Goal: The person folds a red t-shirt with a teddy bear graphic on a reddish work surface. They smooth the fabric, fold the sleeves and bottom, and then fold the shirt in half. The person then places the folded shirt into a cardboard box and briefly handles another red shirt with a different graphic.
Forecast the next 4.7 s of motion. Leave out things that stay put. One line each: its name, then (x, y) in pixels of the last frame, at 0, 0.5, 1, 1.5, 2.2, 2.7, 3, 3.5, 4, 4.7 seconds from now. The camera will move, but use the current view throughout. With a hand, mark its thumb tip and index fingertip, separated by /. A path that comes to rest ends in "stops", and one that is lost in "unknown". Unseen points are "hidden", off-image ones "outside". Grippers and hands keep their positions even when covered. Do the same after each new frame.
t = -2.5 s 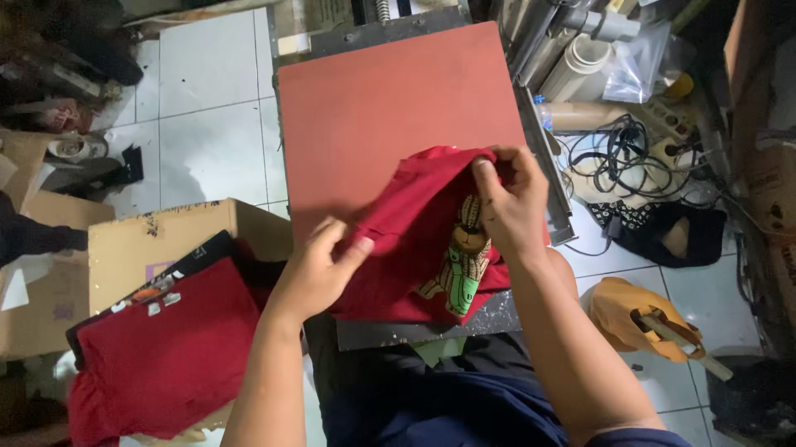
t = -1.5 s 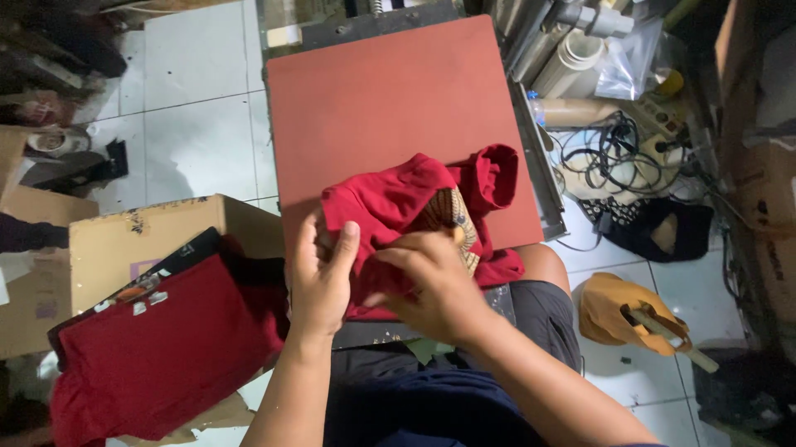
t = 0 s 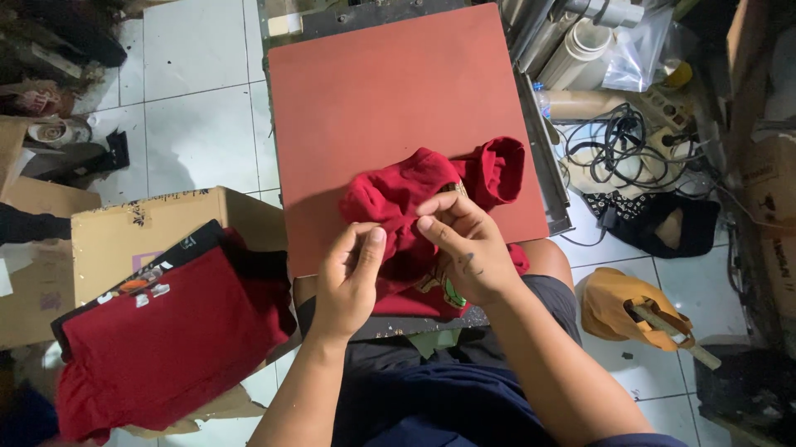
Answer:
left hand: (382, 237)/(394, 241) (390, 232)/(396, 252) (412, 253)/(407, 229) (390, 226)/(377, 201) (351, 201)/(358, 199) (393, 234)/(388, 203) (377, 230)/(378, 218) (386, 229)/(385, 218) (392, 236)/(393, 225) (352, 215)/(356, 197)
right hand: (422, 218)/(421, 208) (422, 223)/(416, 225) (410, 250)/(405, 221) (418, 241)/(412, 213) (441, 231)/(438, 205) (405, 238)/(401, 217) (435, 218)/(431, 197) (412, 229)/(410, 211) (411, 231)/(404, 219) (434, 196)/(431, 183)

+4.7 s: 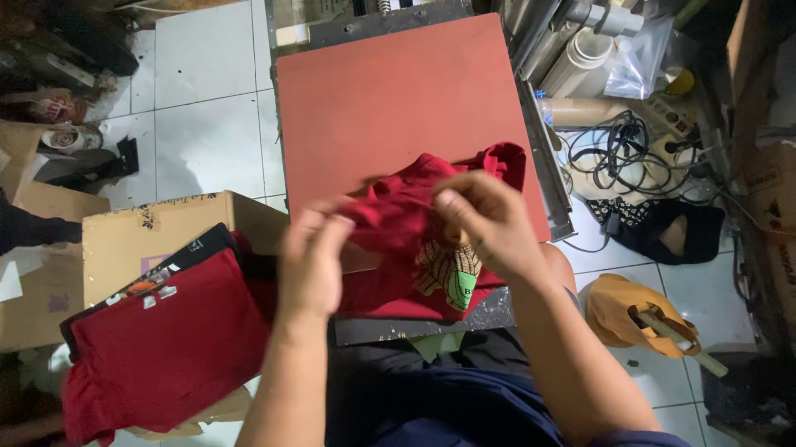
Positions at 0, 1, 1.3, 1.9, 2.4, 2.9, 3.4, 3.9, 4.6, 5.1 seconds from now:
red t-shirt with teddy bear graphic: (420, 238) (414, 174) (408, 163) (407, 154) stops
left hand: (356, 217)/(360, 199) (409, 253)/(370, 214) (337, 200)/(324, 176) (384, 238)/(345, 183) (387, 239)/(364, 208) (348, 217)/(358, 219) (352, 228)/(353, 209) (334, 206)/(335, 206) (336, 203)/(337, 206) (393, 213)/(397, 218)
right hand: (436, 199)/(433, 186) (427, 160)/(443, 108) (422, 252)/(425, 215) (407, 221)/(411, 199) (412, 201)/(410, 208) (425, 194)/(422, 200) (413, 227)/(414, 221) (425, 218)/(426, 208) (435, 212)/(441, 198) (434, 212)/(426, 193)

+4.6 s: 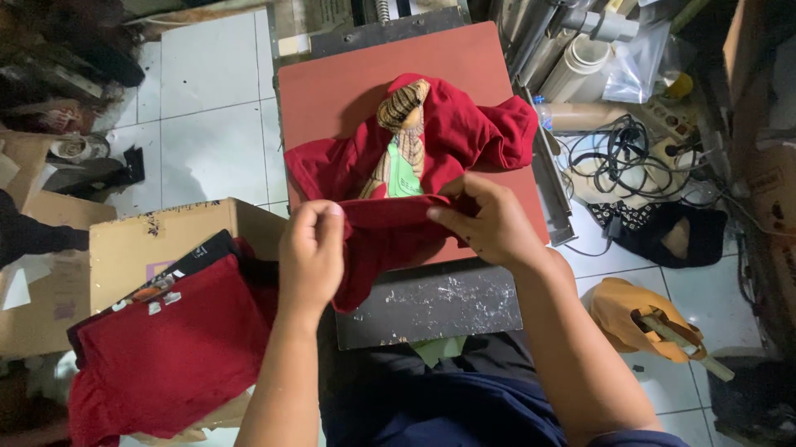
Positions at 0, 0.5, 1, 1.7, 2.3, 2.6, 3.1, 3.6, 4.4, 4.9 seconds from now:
left hand: (336, 209)/(338, 212) (392, 219)/(396, 224) (353, 213)/(358, 220) (317, 202)/(320, 204) (396, 219)/(393, 219) (318, 198)/(323, 206) (357, 212)/(363, 181) (308, 190)/(320, 203) (406, 219)/(400, 228) (335, 191)/(339, 205)
right hand: (433, 217)/(440, 203) (433, 217)/(424, 199) (442, 210)/(433, 196) (439, 217)/(436, 197) (419, 237)/(422, 207) (438, 228)/(443, 207) (431, 236)/(433, 215) (437, 232)/(434, 209) (429, 233)/(423, 211) (441, 211)/(432, 197)

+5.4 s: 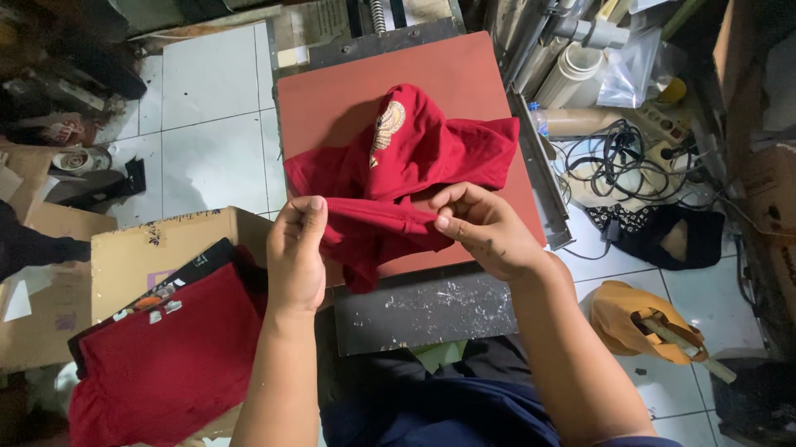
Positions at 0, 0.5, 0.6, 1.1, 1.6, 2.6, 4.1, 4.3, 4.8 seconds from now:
red t-shirt with teddy bear graphic: (400, 174) (398, 175) (398, 175) (405, 177) (409, 178) (401, 195) (409, 205) (421, 214) (408, 229)
left hand: (320, 199)/(324, 207) (321, 207)/(317, 202) (319, 207)/(312, 205) (462, 324)/(461, 315) (422, 241)/(413, 232) (345, 231)/(325, 203) (391, 212)/(382, 199) (409, 273)/(419, 254) (401, 247)/(379, 186)
right hand: (432, 222)/(431, 202) (418, 238)/(420, 204) (422, 256)/(420, 239) (419, 225)/(426, 213) (433, 204)/(415, 210) (475, 200)/(495, 171) (450, 247)/(454, 230) (443, 215)/(456, 191) (405, 242)/(394, 221)

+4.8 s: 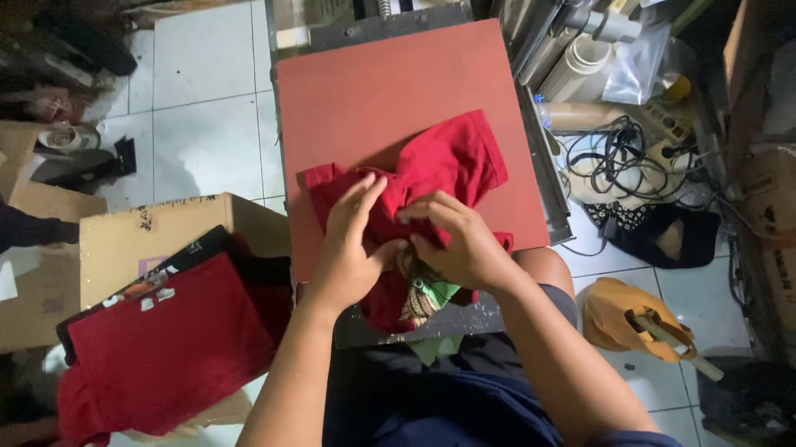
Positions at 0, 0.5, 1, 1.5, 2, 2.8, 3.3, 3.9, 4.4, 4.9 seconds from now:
red t-shirt with teddy bear graphic: (413, 226) (416, 245) (419, 250) (424, 258) (422, 255) (429, 253) (425, 248) (427, 249) (418, 241) (419, 239)
left hand: (404, 244)/(384, 180) (390, 244)/(383, 226) (368, 237)/(342, 221) (381, 252)/(375, 244) (368, 251)/(358, 238) (355, 247)/(350, 235) (383, 233)/(377, 238) (359, 206)/(362, 218) (342, 207)/(331, 184) (413, 232)/(414, 220)
right hand: (409, 239)/(398, 217) (426, 241)/(410, 221) (471, 222)/(471, 198) (437, 245)/(422, 200) (441, 213)/(445, 196) (422, 211)/(422, 197) (384, 256)/(389, 229) (409, 217)/(395, 222) (466, 186)/(467, 175) (462, 185)/(478, 166)

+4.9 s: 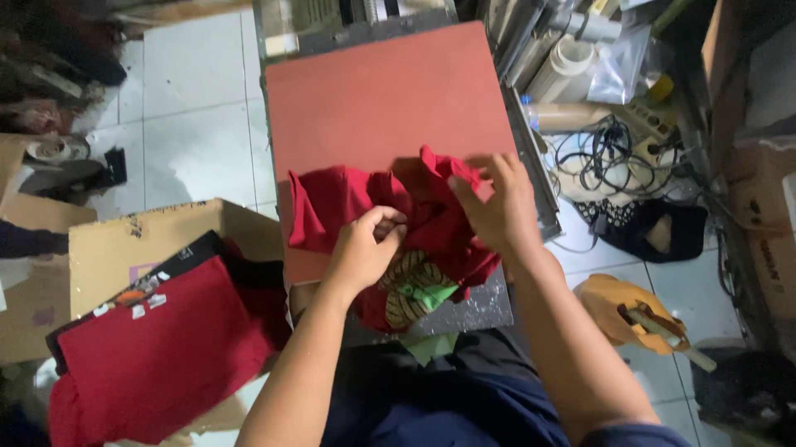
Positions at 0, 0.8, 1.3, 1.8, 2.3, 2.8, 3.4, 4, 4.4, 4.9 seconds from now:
red t-shirt with teddy bear graphic: (410, 238) (395, 243) (395, 249) (399, 251) (402, 250) (400, 248) (397, 239) (412, 241) (405, 212) (399, 205)
left hand: (404, 231)/(406, 220) (419, 233)/(419, 222) (415, 223)/(403, 229) (378, 205)/(383, 219) (402, 219)/(394, 206) (380, 197)/(384, 200) (355, 200)/(345, 168) (356, 203)/(347, 199) (318, 132)/(302, 142) (365, 231)/(344, 236)
right hand: (451, 183)/(467, 164) (411, 224)/(414, 175) (409, 232)/(415, 222) (450, 198)/(453, 187) (448, 211)/(449, 193) (448, 218)/(447, 194) (407, 226)/(415, 190) (475, 185)/(486, 171) (496, 120)/(502, 112) (452, 221)/(467, 209)

